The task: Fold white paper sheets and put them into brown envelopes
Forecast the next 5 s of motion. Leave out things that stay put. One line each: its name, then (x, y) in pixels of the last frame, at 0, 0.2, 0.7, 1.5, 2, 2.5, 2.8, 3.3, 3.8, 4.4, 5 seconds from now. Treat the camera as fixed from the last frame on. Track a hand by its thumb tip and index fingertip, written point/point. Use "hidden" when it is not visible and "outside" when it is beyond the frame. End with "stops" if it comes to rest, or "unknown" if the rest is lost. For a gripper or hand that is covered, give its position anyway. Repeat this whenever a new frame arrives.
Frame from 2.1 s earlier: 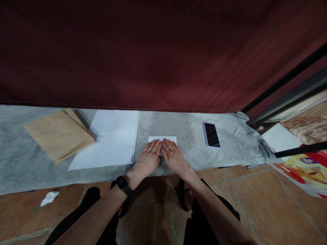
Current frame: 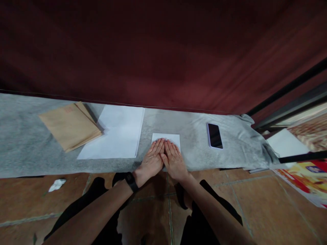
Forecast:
folded white paper sheet: (166, 142) (166, 142) (166, 143) (178, 132) (166, 142) (167, 144) (165, 143) stops
left hand: (162, 155)/(167, 142) (162, 156)/(166, 143) (160, 151)/(158, 140) (159, 137)/(159, 132) (156, 144)/(155, 129) (160, 144)/(162, 133) (167, 153)/(168, 141) (165, 151)/(162, 138) (162, 153)/(157, 138) (164, 156)/(163, 144) (154, 141)/(157, 133)
right hand: (163, 156)/(165, 143) (163, 156)/(167, 144) (169, 155)/(175, 143) (177, 138)/(173, 137) (180, 143)/(182, 139) (179, 146)/(179, 141) (167, 144)/(166, 137) (168, 146)/(169, 137) (174, 147)/(178, 137) (164, 154)/(166, 141) (175, 140)/(173, 133)

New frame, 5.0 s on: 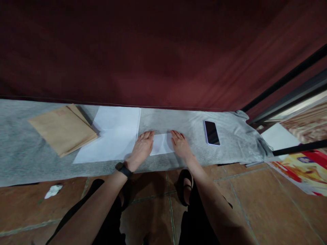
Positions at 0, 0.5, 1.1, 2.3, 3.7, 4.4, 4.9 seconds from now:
left hand: (152, 141)/(154, 132) (154, 140)/(155, 135) (154, 146)/(158, 147) (160, 155)/(156, 141) (161, 147)/(159, 136) (157, 146)/(152, 134) (161, 152)/(163, 140)
right hand: (173, 139)/(170, 131) (174, 137)/(169, 134) (177, 144)/(174, 144) (165, 155)/(169, 142) (164, 146)/(167, 136) (170, 145)/(176, 136) (161, 151)/(164, 140)

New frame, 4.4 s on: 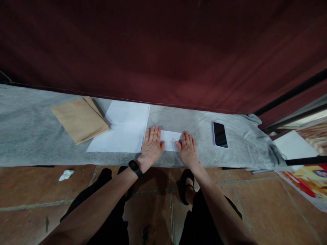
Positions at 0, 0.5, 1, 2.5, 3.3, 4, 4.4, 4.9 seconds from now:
folded white paper sheet: (171, 140) (171, 141) (171, 141) (171, 140) (171, 140) (171, 140) (171, 138) (175, 133)
left hand: (164, 143)/(160, 130) (167, 149)/(170, 138) (165, 147)/(164, 136) (165, 151)/(163, 140) (168, 145)/(168, 134) (160, 150)/(169, 141) (160, 142)/(165, 139) (166, 133)/(165, 132)
right hand: (177, 143)/(183, 134) (167, 148)/(171, 137) (175, 146)/(180, 135) (172, 154)/(178, 142) (170, 144)/(174, 135) (177, 147)/(182, 135) (181, 150)/(180, 138) (187, 133)/(184, 137)

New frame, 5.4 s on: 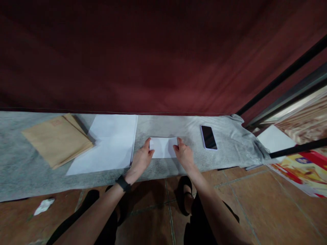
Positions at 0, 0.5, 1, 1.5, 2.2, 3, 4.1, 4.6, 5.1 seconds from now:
folded white paper sheet: (163, 148) (163, 147) (163, 147) (163, 148) (163, 148) (163, 148) (161, 141) (161, 150) (161, 149)
left hand: (152, 150)/(149, 139) (151, 150)/(151, 142) (168, 162)/(161, 147) (164, 163)/(155, 147) (158, 156)/(157, 145) (155, 148)/(155, 139) (145, 146)/(151, 145) (149, 158)/(157, 157) (164, 161)/(163, 149)
right hand: (176, 146)/(178, 139) (157, 162)/(159, 149) (164, 163)/(161, 150) (169, 157)/(170, 148) (160, 152)/(159, 144) (169, 145)/(167, 137) (173, 146)/(168, 146) (172, 159)/(166, 158) (165, 158)/(161, 149)

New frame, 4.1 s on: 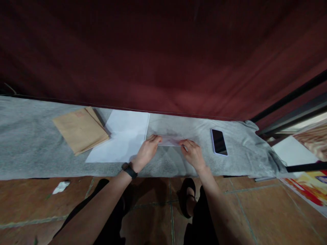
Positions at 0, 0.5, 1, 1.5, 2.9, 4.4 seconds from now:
folded white paper sheet: (172, 140) (171, 149) stops
left hand: (156, 144)/(162, 144) (159, 155)/(166, 156) (173, 160)/(172, 148) (167, 167)/(161, 152) (162, 152)/(159, 141) (157, 159)/(162, 149)
right hand: (183, 146)/(178, 146) (181, 159)/(175, 157) (174, 158)/(170, 148) (176, 157)/(178, 147) (175, 152)/(180, 142) (175, 156)/(178, 146)

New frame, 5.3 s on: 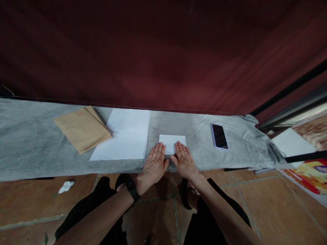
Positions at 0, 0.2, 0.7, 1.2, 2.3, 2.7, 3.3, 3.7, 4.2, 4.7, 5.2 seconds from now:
left hand: (166, 161)/(165, 147) (165, 160)/(162, 146) (171, 150)/(171, 139) (168, 148)/(169, 138) (165, 147)/(162, 137) (168, 156)/(169, 145) (164, 145)/(167, 144) (163, 141)/(163, 138) (159, 142)/(160, 135) (157, 144)/(161, 140) (172, 150)/(167, 138)
right hand: (172, 158)/(176, 145) (174, 157)/(179, 145) (175, 143)/(176, 136) (169, 144)/(171, 137) (180, 148)/(185, 138) (181, 149)/(185, 138) (184, 148)/(180, 142) (185, 139)/(184, 145) (182, 143)/(183, 135) (169, 150)/(170, 141) (174, 150)/(174, 140)

